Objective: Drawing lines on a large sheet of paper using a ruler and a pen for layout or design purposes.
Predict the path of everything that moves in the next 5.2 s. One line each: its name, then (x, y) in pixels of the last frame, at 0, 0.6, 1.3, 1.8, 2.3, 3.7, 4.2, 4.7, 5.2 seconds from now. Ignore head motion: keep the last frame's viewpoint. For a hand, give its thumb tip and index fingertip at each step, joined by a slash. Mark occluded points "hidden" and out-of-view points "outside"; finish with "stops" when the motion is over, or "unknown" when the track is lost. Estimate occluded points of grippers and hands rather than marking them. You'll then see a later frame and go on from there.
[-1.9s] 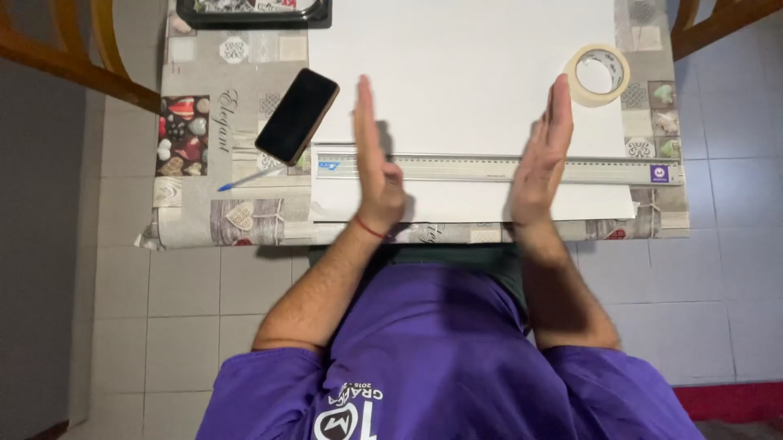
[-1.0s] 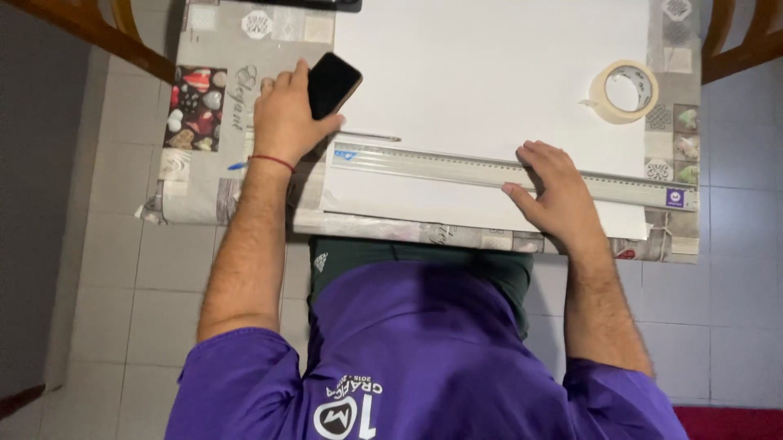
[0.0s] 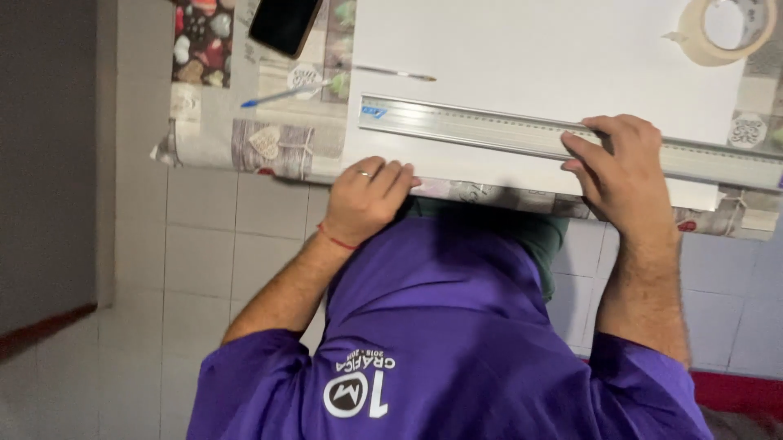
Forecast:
long metal ruler: (573, 141) (559, 149) (561, 147) (542, 176) (534, 181) (516, 171) (501, 152) (527, 169) (529, 173)
black ballpoint pen: (385, 71) (385, 71) (385, 71) (385, 71) (385, 71) (385, 71) (385, 71) (396, 46) (411, 77)
large white paper sheet: (544, 71) (546, 66) (541, 65) (527, 86) stops
left hand: (420, 176)/(408, 167) (439, 169)/(408, 141) (389, 172)/(367, 144) (361, 162)/(335, 135) (388, 176)/(377, 166) (392, 175)/(380, 161) (396, 172)/(376, 156) (435, 214)/(427, 157) (426, 161)/(415, 159)
right hand: (565, 159)/(568, 140) (570, 160)/(565, 146) (573, 160)/(567, 150) (562, 185)/(553, 176) (555, 194)/(546, 182) (552, 191)/(557, 180) (541, 193)/(552, 176) (423, 57)/(433, 64) (381, 100)/(382, 94)

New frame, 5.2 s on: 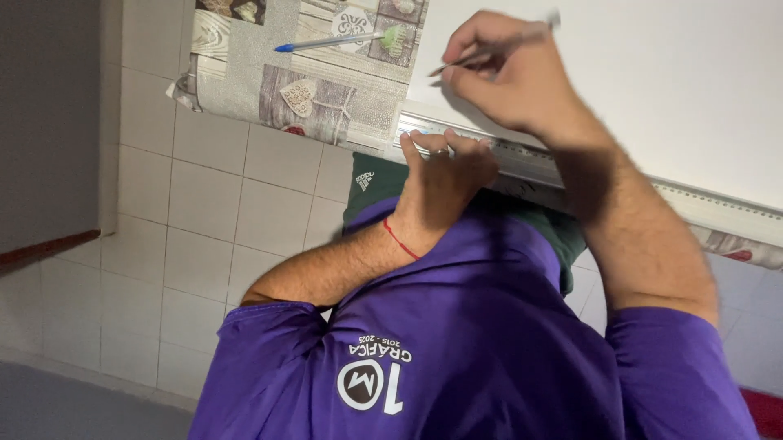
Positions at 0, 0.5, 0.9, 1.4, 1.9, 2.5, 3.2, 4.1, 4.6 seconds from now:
black ballpoint pen: (494, 48) (473, 72) (467, 75) (463, 78) (461, 83) (511, 50) (485, 87) (514, 76) (518, 108)
left hand: (481, 144)/(472, 142) (443, 154)/(480, 143) (452, 147)/(478, 138) (464, 149)/(478, 136) (472, 149)/(479, 135) (461, 150)/(481, 137) (472, 152)/(481, 139) (460, 155)/(482, 140) (449, 142)/(431, 144)
right hand: (447, 69)/(451, 61) (440, 88)/(430, 90) (444, 96)/(427, 98) (436, 101)/(428, 102) (434, 103)/(426, 104) (468, 62)/(460, 65) (454, 104)/(449, 108) (471, 88)/(465, 95) (477, 114)/(474, 109)

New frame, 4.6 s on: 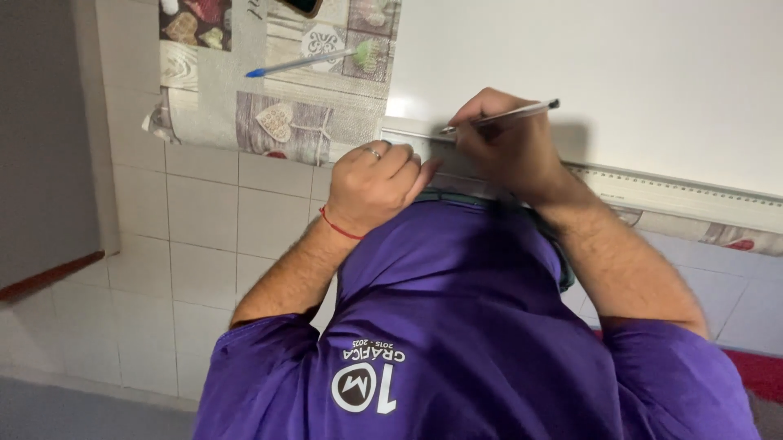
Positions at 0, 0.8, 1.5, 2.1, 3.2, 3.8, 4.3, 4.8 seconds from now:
long metal ruler: (582, 182) (592, 184) (597, 186) (597, 187) (599, 188) (598, 189) (610, 191) (608, 192)
black ballpoint pen: (500, 117) (488, 117) (515, 118) (506, 123) (522, 123) (547, 119) (542, 128) (538, 128)
left hand: (430, 161)/(412, 163) (427, 157)/(412, 164) (430, 155)/(411, 167) (430, 156)/(411, 165) (429, 158)/(410, 167) (429, 158)/(412, 163) (434, 151)/(444, 147) (432, 147)/(447, 145)
right hand: (458, 127)/(456, 122) (455, 131)/(448, 127) (478, 136)/(474, 131) (473, 137)/(465, 138) (491, 140)/(482, 139) (503, 123)/(496, 124) (507, 139)/(499, 140) (508, 142)/(499, 144)

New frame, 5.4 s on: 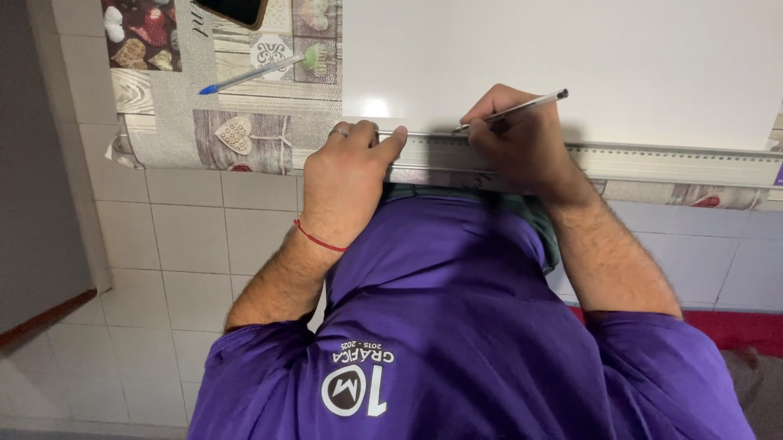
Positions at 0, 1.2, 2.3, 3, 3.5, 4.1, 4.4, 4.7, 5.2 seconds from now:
long metal ruler: (563, 159) (572, 159) (578, 159) (584, 161) (588, 161) stops
black ballpoint pen: (510, 111) (535, 107) (523, 115) (541, 115) (539, 114) (569, 119) (562, 120) (558, 119) (569, 110)
left hand: (390, 143)/(400, 139) (437, 146)/(442, 142) (448, 151)/(428, 161) (469, 139)/(449, 149) (461, 141)/(456, 148) (457, 143)/(453, 148) (462, 140)/(453, 152) (467, 137)/(451, 154) (493, 141)/(488, 149)
right hand: (472, 124)/(466, 124) (495, 112)/(488, 117) (493, 131)/(484, 130) (506, 126)/(500, 124) (508, 126)/(502, 126) (535, 127)/(526, 127) (525, 134)/(520, 134) (524, 129)/(520, 131) (532, 121)/(528, 122)

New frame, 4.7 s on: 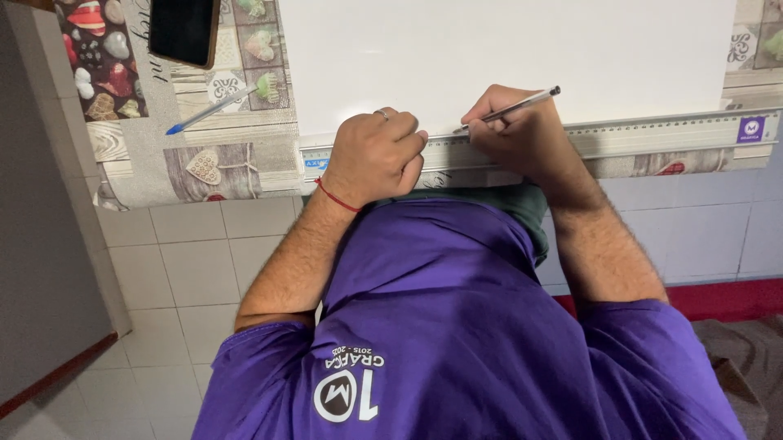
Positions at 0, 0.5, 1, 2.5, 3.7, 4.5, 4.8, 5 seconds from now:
black ballpoint pen: (507, 110) (516, 100) (530, 106) (545, 105) (571, 106) (556, 106) (568, 103) (592, 102)
left hand: (415, 139)/(406, 157) (441, 140)/(440, 148) (446, 140)/(445, 145) (445, 143)/(464, 143) (478, 144)/(461, 148) (484, 137)/(470, 145) (485, 140)/(471, 150) (489, 141)/(473, 148)
right hand: (477, 124)/(473, 126) (484, 115)/(480, 117) (493, 120)/(488, 121) (510, 118)/(504, 120) (535, 117)/(526, 120) (528, 120)/(517, 122) (524, 116)/(521, 117) (544, 112)/(539, 115)

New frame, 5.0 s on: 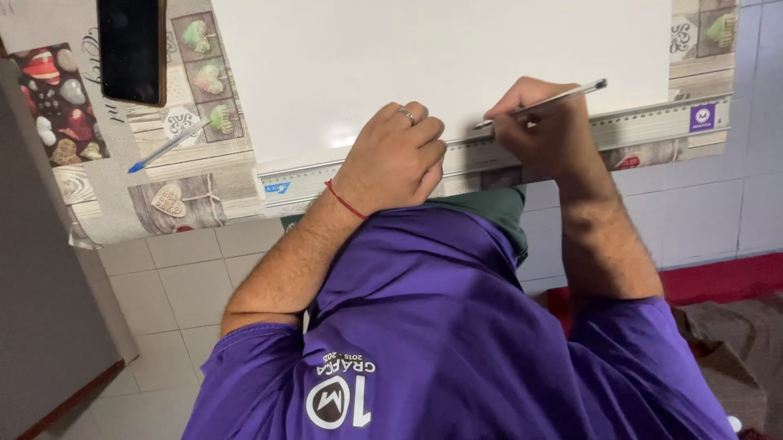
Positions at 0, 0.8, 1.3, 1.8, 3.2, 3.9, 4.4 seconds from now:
black ballpoint pen: (541, 104) (519, 111) (541, 103) (542, 110) (557, 106) (556, 106) (588, 102)
left hand: (439, 153)/(427, 160) (450, 144)/(445, 152) (451, 144)/(447, 150) (478, 148)/(475, 142) (490, 140)/(478, 141) (492, 139)/(478, 146) (479, 136)/(480, 144)
right hand: (495, 117)/(492, 120) (483, 130)/(487, 131) (491, 117)/(495, 117) (504, 129)/(504, 123) (522, 121)/(516, 123) (519, 120)/(517, 119) (548, 111)/(544, 115)

